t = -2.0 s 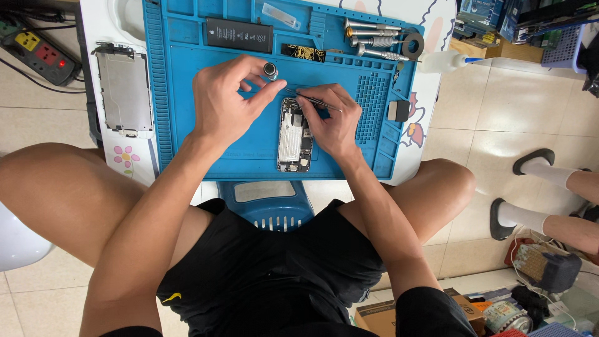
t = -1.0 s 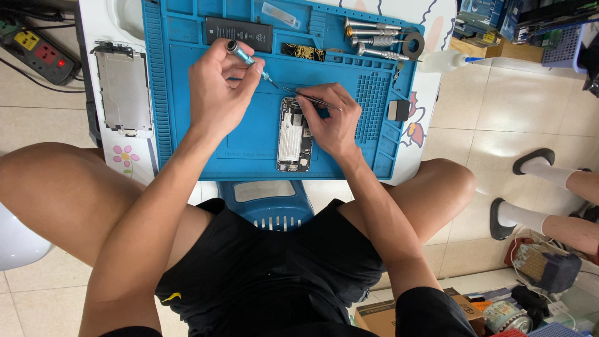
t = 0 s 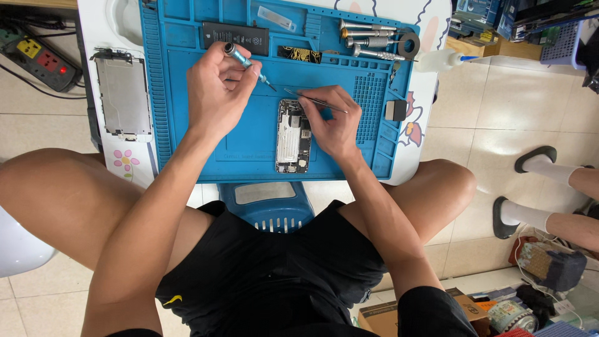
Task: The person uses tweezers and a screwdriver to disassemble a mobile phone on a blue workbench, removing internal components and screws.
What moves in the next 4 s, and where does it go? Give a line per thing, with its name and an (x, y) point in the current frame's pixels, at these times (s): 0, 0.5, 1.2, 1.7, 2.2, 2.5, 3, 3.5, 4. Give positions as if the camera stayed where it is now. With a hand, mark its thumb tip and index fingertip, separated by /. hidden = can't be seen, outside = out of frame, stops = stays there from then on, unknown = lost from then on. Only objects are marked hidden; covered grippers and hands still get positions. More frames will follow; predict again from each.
light blue precision screwdriver: (249, 66) (251, 65) (253, 66) (252, 67) (253, 66) (254, 67) (255, 67) (245, 70) (255, 91)
curved metal tweezers: (318, 102) (421, 96) (391, 101) (384, 101) (384, 99) (384, 99) (383, 106) (319, 136) (306, 144)
left hand: (260, 65)/(251, 61) (261, 65)/(253, 60) (264, 66)/(255, 60) (263, 67)/(254, 61) (264, 66)/(256, 62) (264, 67)/(256, 62) (265, 68)/(257, 61) (256, 69)/(245, 64) (262, 95)/(258, 86)
right hand: (302, 99)/(302, 95) (408, 87)/(408, 83) (379, 91)/(378, 88) (373, 90)/(373, 90) (373, 88)/(374, 87) (372, 88)/(374, 87) (368, 95)/(369, 92) (303, 121)/(305, 116) (295, 128)/(296, 120)

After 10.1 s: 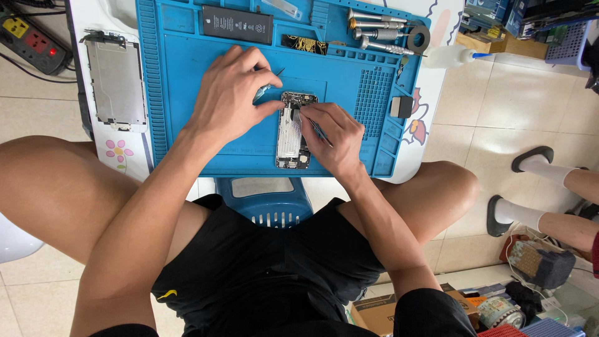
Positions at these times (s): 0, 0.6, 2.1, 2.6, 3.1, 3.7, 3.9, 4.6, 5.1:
light blue precision screwdriver: (263, 90) (262, 90) hidden hidden hidden hidden hidden hidden (275, 74)
curved metal tweezers: (318, 130) (337, 111) outside outside outside outside outside (295, 12) (533, 69)
opened phone body: (295, 130) (295, 131) (293, 129) (294, 129) (294, 129) (296, 127) (297, 128) (296, 128) (306, 124)
right hand: (301, 116)/(302, 112) (317, 102)/(315, 100) outside outside outside outside outside outside/(283, 18) (504, 40)/(531, 39)

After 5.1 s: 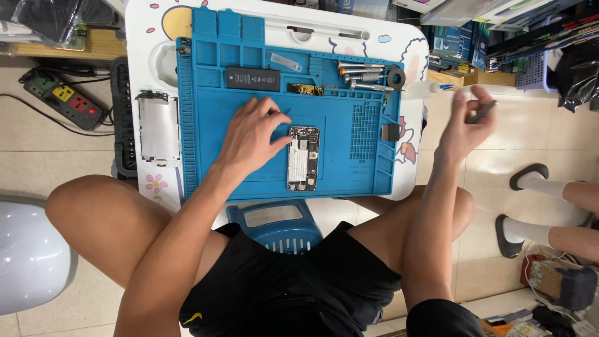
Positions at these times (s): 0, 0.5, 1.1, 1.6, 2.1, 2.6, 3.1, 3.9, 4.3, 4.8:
light blue precision screwdriver: (277, 120) (277, 125) (281, 125) (281, 125) (281, 127) (281, 126) (296, 134) stops
curved metal tweezers: (480, 112) (457, 94) (378, 45) (378, 46) (402, 46) (425, 47) (420, 112) (411, 118) (422, 121) (426, 119)
opened phone body: (302, 158) (305, 157) (306, 159) (305, 159) (306, 160) (305, 160) (326, 157) stops
plastic bottle with blue nozzle: (419, 90) (441, 81) (359, 42) (359, 45) (405, 34) (411, 40) stops
blue silicone repair mat: (288, 122) (288, 122) (288, 122) (288, 122) (288, 122) (288, 122) (288, 122) (298, 120) (309, 123) (315, 123)
left hand: (287, 140)/(285, 126) (288, 138)/(289, 119) (294, 140)/(293, 116) (293, 141)/(293, 117) (293, 142)/(292, 118) (292, 144)/(293, 117) (239, 103)/(226, 86) (210, 103)/(188, 89) (222, 101)/(202, 86) (229, 99)/(209, 80)
right hand: (455, 92)/(474, 91) (427, 79)/(439, 88) (346, 50)/(366, 51) (346, 53)/(362, 39) (391, 39)/(406, 46) (393, 56)/(415, 43) (395, 113)/(393, 116) (401, 115)/(400, 121) (408, 117)/(409, 122) (413, 116)/(414, 120)

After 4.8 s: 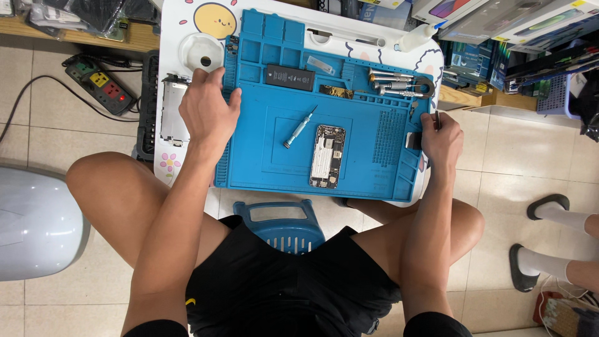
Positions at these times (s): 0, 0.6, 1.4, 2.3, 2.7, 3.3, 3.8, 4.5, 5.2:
light blue precision screwdriver: (299, 128) (299, 128) (299, 128) (299, 128) (299, 128) (299, 128) (299, 128) (336, 102) (334, 102)
curved metal tweezers: (437, 120) (444, 118) (445, 115) (457, 29) (402, 12) (331, 27) (275, 39) (400, 123) (378, 145)
plastic bottle with blue nozzle: (416, 37) (416, 37) (416, 37) (419, 35) outside (194, 45) (206, 48) stops
left hand: (238, 90)/(221, 71) (242, 86)/(229, 73) (241, 80)/(228, 67) (241, 83)/(227, 67) (244, 92)/(223, 67) (258, 102)/(233, 86) (269, 105)/(247, 77) (315, 132)/(312, 123) (299, 127)/(307, 116)
right hand: (423, 116)/(424, 121) (426, 115)/(427, 121) (423, 113)/(427, 118) (424, 27)/(438, 23) outside (191, 40)/(192, 25) (257, 46)/(261, 38) (407, 115)/(394, 119) (340, 188)/(360, 148)

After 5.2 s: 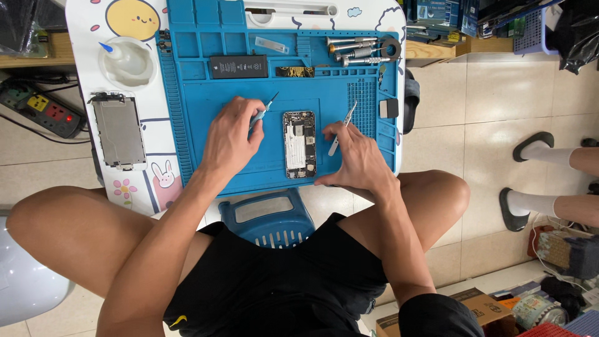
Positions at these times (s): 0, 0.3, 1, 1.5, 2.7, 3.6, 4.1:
light blue precision screwdriver: (259, 114) (250, 111) (238, 103) (242, 111) (226, 96) (230, 109) (230, 107)
curved metal tweezers: (343, 128) (335, 133) (313, 128) (316, 122) (326, 105) (318, 99) (322, 99)
opened phone body: (299, 144) (299, 144) (277, 131) (273, 130) (265, 116) stops
left hand: (256, 123)/(261, 111) (244, 122)/(248, 110) (242, 113)/(248, 103) (251, 125)/(256, 108) (235, 107)/(239, 79) (237, 111)/(231, 82) (237, 108)/(228, 97)
right hand: (311, 180)/(325, 135) (307, 181)/(318, 139) (289, 169)/(296, 134) (283, 167)/(296, 125) (311, 109)/(304, 89) (307, 93)/(305, 89) (312, 96)/(309, 91)

